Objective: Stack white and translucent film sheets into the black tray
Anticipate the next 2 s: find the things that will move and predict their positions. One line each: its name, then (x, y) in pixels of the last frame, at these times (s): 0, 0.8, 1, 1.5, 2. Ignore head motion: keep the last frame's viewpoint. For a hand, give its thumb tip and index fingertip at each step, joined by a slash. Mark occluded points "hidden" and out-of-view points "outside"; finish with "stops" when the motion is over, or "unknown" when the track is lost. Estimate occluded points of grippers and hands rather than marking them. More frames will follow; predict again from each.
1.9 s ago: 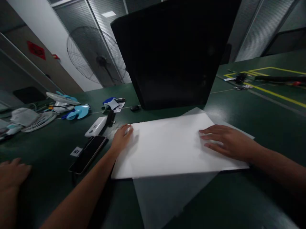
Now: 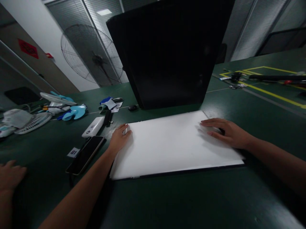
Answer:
right hand: (210, 133)/(201, 126) (202, 114)/(200, 112) (204, 124)/(201, 115) (201, 180)/(181, 146) (202, 175)/(194, 171)

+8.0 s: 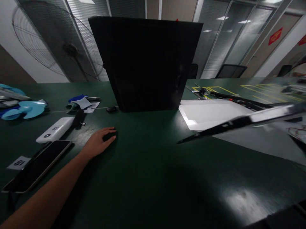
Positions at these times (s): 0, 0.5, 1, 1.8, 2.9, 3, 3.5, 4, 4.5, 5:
black tray: hidden (173, 155) (145, 153) (146, 166) stops
frosted white film sheet: (215, 113) (215, 113) (215, 113) (215, 113) (215, 113) (215, 113) (218, 115) (210, 120) (174, 138) (157, 137)
left hand: (116, 137)/(116, 132) (97, 124)/(108, 128) (87, 125)/(93, 127) (109, 134)/(111, 130) (108, 134)/(111, 131) (108, 134)/(111, 131) (108, 134)/(111, 131) (108, 134)/(111, 130) (108, 133)/(110, 130) (112, 134)/(111, 130)

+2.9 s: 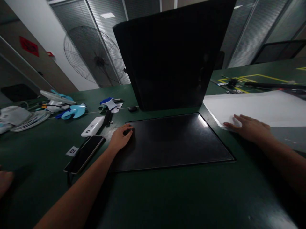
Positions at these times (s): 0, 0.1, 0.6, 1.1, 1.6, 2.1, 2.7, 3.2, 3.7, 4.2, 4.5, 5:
frosted white film sheet: (256, 109) (256, 109) (264, 110) (253, 117) (200, 139) (180, 136) (167, 139) stops
frosted white film sheet: hidden hidden hidden hidden (257, 108) (257, 108) (257, 108) (257, 108) (257, 108) (262, 112) (258, 118) (210, 133)
left hand: (131, 131)/(133, 128) (131, 131)/(133, 128) (132, 131)/(133, 129) (131, 131)/(133, 128) (131, 131)/(133, 128) (135, 132)/(133, 127) (127, 137)/(134, 128) (131, 132)/(134, 131) (136, 133)/(134, 128) (136, 134)/(135, 130) (134, 133)/(134, 131) (132, 132)/(133, 130)
right hand: (226, 123)/(234, 117) (225, 122)/(234, 117) (235, 119)/(240, 117) (236, 123)/(236, 114) (210, 138)/(202, 127) (197, 150)/(191, 140) (207, 139)/(199, 134) (226, 124)/(235, 115) (225, 124)/(231, 119) (234, 119)/(235, 124) (234, 118)/(237, 119) (197, 167)/(185, 155)

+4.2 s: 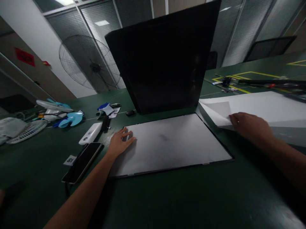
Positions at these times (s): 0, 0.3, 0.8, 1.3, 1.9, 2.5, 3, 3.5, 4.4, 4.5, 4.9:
frosted white film sheet: (253, 108) (249, 114) (205, 133) (187, 134) (165, 146) (165, 142) stops
glossy white sheet: hidden hidden (246, 107) (246, 107) (246, 107) (246, 107) (246, 107) (246, 107) (210, 123) (198, 133) (194, 135)
left hand: (134, 138)/(132, 134) (132, 137)/(132, 135) (130, 136)/(131, 134) (129, 135)/(130, 133) (133, 137)/(129, 132) (131, 137)/(129, 131) (131, 136)/(130, 135) (132, 136)/(129, 136) (129, 135)/(129, 136) stops
right hand: (229, 116)/(231, 121) (228, 115)/(232, 116) (195, 167)/(183, 156) (208, 132)/(207, 131) (200, 153)/(188, 143) (200, 149)/(191, 139) (220, 121)/(225, 113) (219, 119)/(227, 115) (202, 153)/(195, 137) (195, 181)/(180, 148) (210, 131)/(206, 123)

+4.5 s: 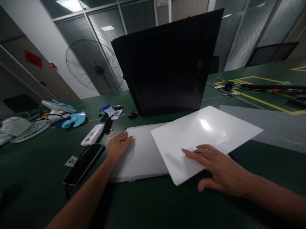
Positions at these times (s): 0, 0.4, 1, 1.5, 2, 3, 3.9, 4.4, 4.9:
glossy white sheet: (201, 137) (197, 139) (176, 143) (171, 147) (167, 147) stops
translucent film sheet: (275, 126) (275, 126) (275, 126) (275, 126) (275, 126) (275, 126) (275, 128) (203, 134) (190, 137)
left hand: (130, 137)/(130, 139) (130, 137)/(130, 138) (129, 138)/(129, 133) (127, 138)/(128, 132) (128, 138)/(129, 131) (129, 138)/(130, 133) stops
right hand: (198, 188)/(183, 152) (213, 136)/(209, 127) (204, 154)/(197, 146) (207, 179)/(186, 162) (200, 172)/(183, 160) (209, 173)/(192, 154) (228, 122)/(233, 118) (205, 150)/(198, 129) (214, 136)/(214, 131)

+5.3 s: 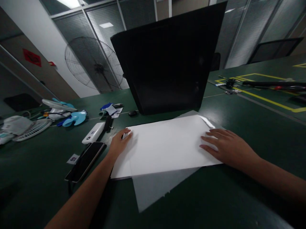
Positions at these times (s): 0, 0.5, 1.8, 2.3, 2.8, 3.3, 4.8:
black tray: (170, 172) (170, 172) (170, 172) (170, 172) (171, 170) (179, 155) hidden
glossy white sheet: (167, 145) (167, 145) (167, 145) (167, 145) (169, 145) (173, 137) hidden
translucent film sheet: (170, 153) (165, 154) (169, 145) (169, 144) (170, 144) (173, 138) hidden
right hand: (203, 147)/(201, 140) (200, 157)/(193, 144) (203, 172)/(187, 151) (203, 168)/(193, 159) (215, 179)/(202, 174) (226, 153)/(212, 154) unknown

